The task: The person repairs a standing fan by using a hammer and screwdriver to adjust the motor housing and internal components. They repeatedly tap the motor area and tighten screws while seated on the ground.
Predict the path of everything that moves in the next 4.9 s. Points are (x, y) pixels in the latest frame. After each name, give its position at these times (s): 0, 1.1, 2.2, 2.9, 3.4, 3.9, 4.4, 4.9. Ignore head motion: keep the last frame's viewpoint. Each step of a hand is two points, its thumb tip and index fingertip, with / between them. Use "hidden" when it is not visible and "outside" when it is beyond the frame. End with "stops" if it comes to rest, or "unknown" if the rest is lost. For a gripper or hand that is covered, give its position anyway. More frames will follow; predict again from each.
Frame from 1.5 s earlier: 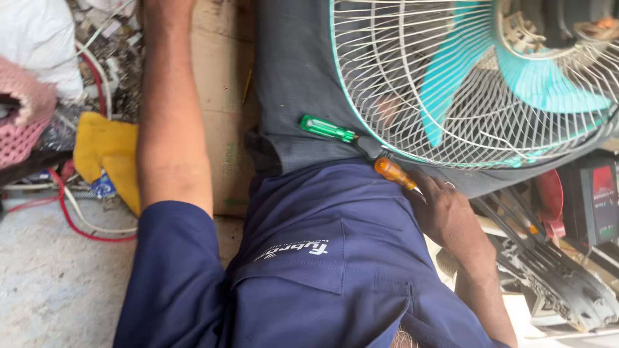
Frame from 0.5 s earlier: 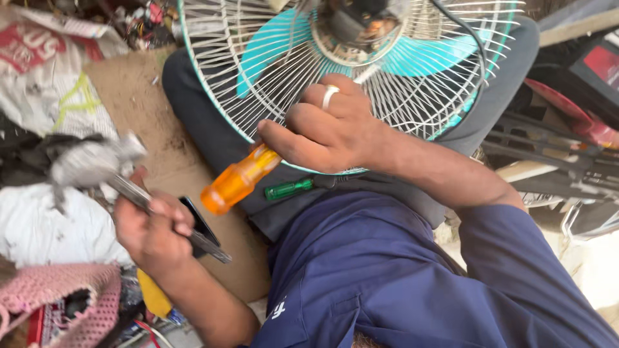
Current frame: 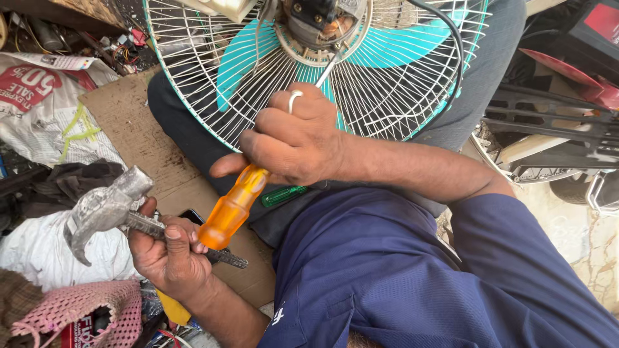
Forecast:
orange-handled screwdriver: (253, 179) (264, 166) (270, 161) (271, 146) (257, 169) (262, 162) (261, 157) (250, 156)
metal claw hammer: (143, 222) outside (157, 249) (188, 253) (106, 285) (137, 266) (132, 345) (126, 237)
left hand: (174, 226)/(150, 203) (150, 312)/(109, 300) (179, 251)/(147, 240) (185, 256)/(183, 252) (144, 278)/(148, 259) (164, 261)/(137, 239) (119, 345)/(100, 328) (151, 233)/(126, 211)
right hand: (218, 166)/(251, 140) (222, 145)/(285, 141) (229, 140)/(286, 140) (234, 117)/(290, 120) (224, 145)/(276, 148) (226, 139)/(280, 139) (223, 127)/(285, 130) (220, 130)/(272, 133)

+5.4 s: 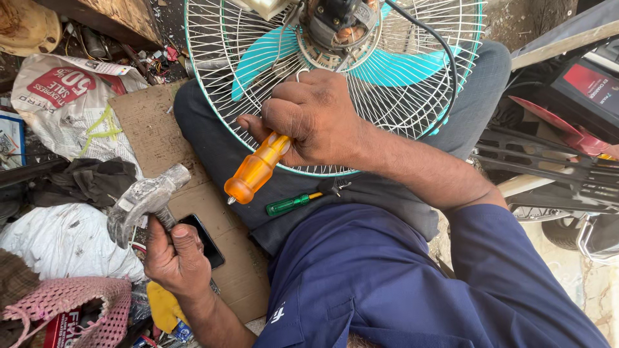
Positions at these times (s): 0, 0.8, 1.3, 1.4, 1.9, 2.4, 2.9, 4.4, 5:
orange-handled screwdriver: (271, 151) (276, 142) (282, 137) (281, 165) (389, 210) (391, 201) (558, 90) (396, 191) (400, 190)
metal claw hammer: (164, 218) (169, 296) (152, 195) (161, 183) (152, 124) (151, 139) stops
green-handled screwdriver: (301, 200) (301, 200) (301, 200) (301, 200) (301, 200) (301, 200) (301, 200) (305, 188) outside
left hand: (181, 224)/(160, 201) (127, 316)/(96, 295) (168, 202)/(150, 188) (173, 186)/(156, 172) (160, 130)/(146, 112) (171, 140)/(153, 127) (314, 169)/(307, 159) (305, 205)/(299, 187) (378, 17)/outside
right hand: (244, 124)/(289, 128) (253, 117)/(300, 123) (253, 121)/(292, 120) (274, 157)/(282, 150) (387, 220)/(385, 200) (391, 211)/(377, 188) (515, 91)/(526, 49) (377, 207)/(356, 153) outside

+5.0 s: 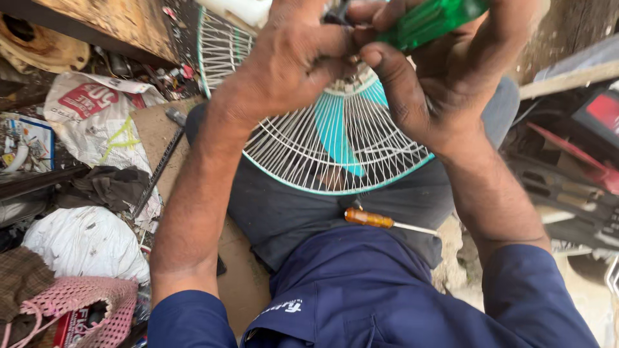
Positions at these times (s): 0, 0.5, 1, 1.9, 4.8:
green-handled screwdriver: (406, 33) (390, 48) (388, 41) (392, 48) (374, 75)
left hand: (360, 70)/(361, 49) (353, 70)/(357, 55) (360, 68)/(357, 53) (360, 83)/(352, 70) (364, 88)/(364, 65)
right hand: (370, 54)/outside (358, 77)/(446, 0) (358, 71)/outside (412, 15)/(378, 62) (449, 51)/(435, 93)

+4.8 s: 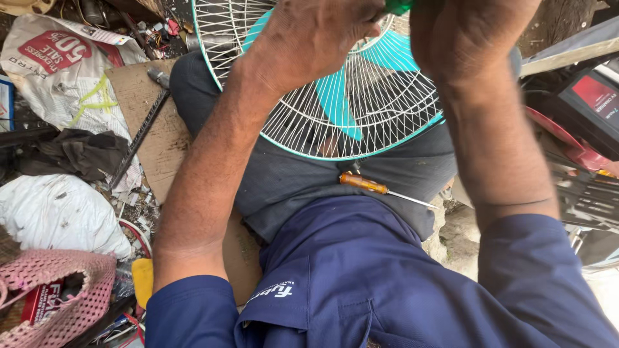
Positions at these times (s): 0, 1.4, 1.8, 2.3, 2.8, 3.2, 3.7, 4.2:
green-handled screwdriver: (395, 6) (369, 6) outside (416, 2) (398, 10) (385, 16) (385, 12) (363, 29)
left hand: (376, 31)/(378, 5) (366, 42)/outside (359, 35)/(363, 24) (367, 50)/(364, 31) (373, 37)/outside (370, 47)/(362, 19) (370, 54)/(360, 26) (360, 56)/(325, 41)
right hand: outside/(459, 24) outside/(371, 24) outside/(394, 23) outside/(373, 19) (384, 9)/(398, 62) outside/(356, 24) outside/(360, 17) outside/(336, 10)

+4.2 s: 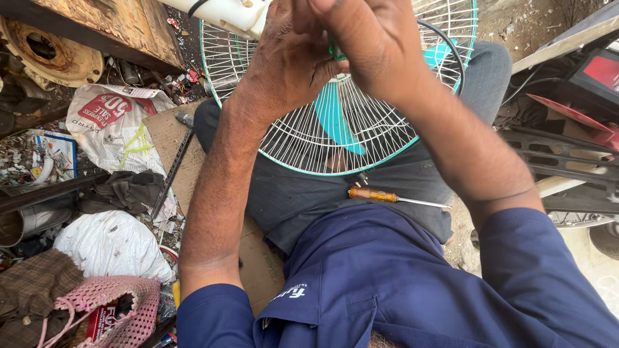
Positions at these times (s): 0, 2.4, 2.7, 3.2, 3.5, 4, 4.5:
green-handled screwdriver: (337, 50) hidden (344, 44) (342, 39) (343, 43) (343, 49) (340, 46)
left hand: (353, 72)/(321, 64) (353, 68)/(331, 58) (352, 65)/(335, 53) (356, 66)/(343, 39) (352, 66)/(339, 25) (343, 71)/(338, 58) (342, 72)/(332, 52)

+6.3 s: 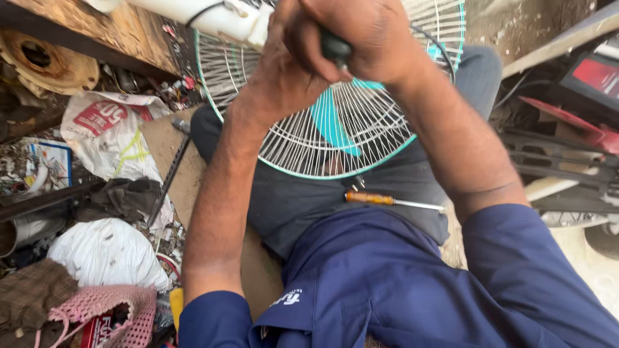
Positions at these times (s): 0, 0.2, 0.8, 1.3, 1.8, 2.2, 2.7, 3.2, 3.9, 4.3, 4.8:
green-handled screwdriver: (337, 52) (330, 51) (337, 44) (323, 42) (310, 40) (317, 43) (312, 83) (300, 39) (317, 64) stops
left hand: (350, 73)/(345, 29) (356, 71)/(349, 26) (357, 68)/(355, 20) (341, 58)/(348, 2) (336, 59)/(346, 5) (330, 55)/outside (308, 78)/(299, 36) (275, 63)/(295, 33) (287, 77)/(308, 52) (298, 90)/(310, 68) (288, 82)/(285, 72)
right hand: (308, 30)/(313, 62) (330, 8)/(329, 47) outside/(318, 42) outside/(292, 20) outside/(295, 47) outside/(310, 62) (315, 47)/(302, 69) (321, 60)/(306, 19) (332, 84)/(340, 70) stops

